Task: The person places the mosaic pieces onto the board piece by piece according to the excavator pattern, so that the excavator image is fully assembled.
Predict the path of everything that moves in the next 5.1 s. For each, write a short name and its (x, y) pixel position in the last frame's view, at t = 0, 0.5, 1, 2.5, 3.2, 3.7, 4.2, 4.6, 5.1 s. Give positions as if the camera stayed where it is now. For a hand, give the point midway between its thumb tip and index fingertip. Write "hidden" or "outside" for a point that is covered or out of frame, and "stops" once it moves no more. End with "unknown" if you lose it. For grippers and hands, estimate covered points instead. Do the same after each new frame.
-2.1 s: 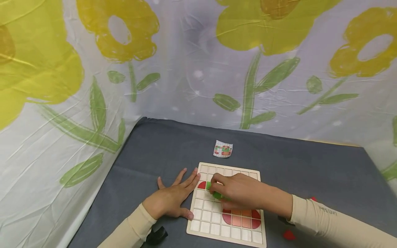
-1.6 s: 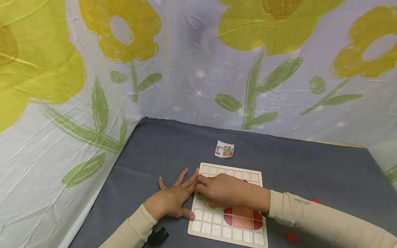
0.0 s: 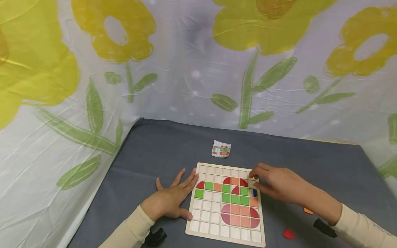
orange square tile: (308, 211) (308, 211) (307, 208) (217, 207) (203, 207) (199, 205) stops
right hand: (246, 182) (292, 198) (301, 211) (217, 204) (202, 203) (200, 202) (197, 202) (196, 200) (190, 202)

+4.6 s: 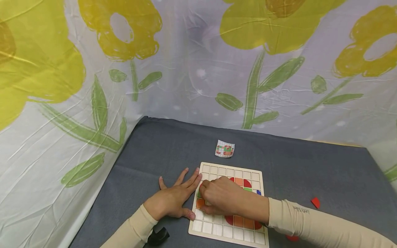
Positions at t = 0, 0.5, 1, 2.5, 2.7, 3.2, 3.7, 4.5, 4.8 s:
red quarter-circle tile: (293, 238) (293, 238) (293, 238) (266, 224) (235, 218) (202, 213) stops
right hand: (200, 200) (193, 202) (228, 187) (258, 226) (230, 219) (199, 211) (197, 211) (276, 190) (307, 196)

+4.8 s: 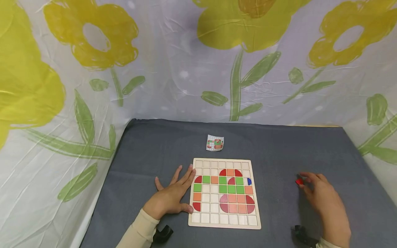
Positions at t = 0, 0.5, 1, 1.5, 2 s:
red quarter-circle tile: (299, 182) (295, 182) (290, 182) (281, 181) (230, 192)
right hand: (292, 179) (290, 182) (285, 181) (275, 182) (227, 193)

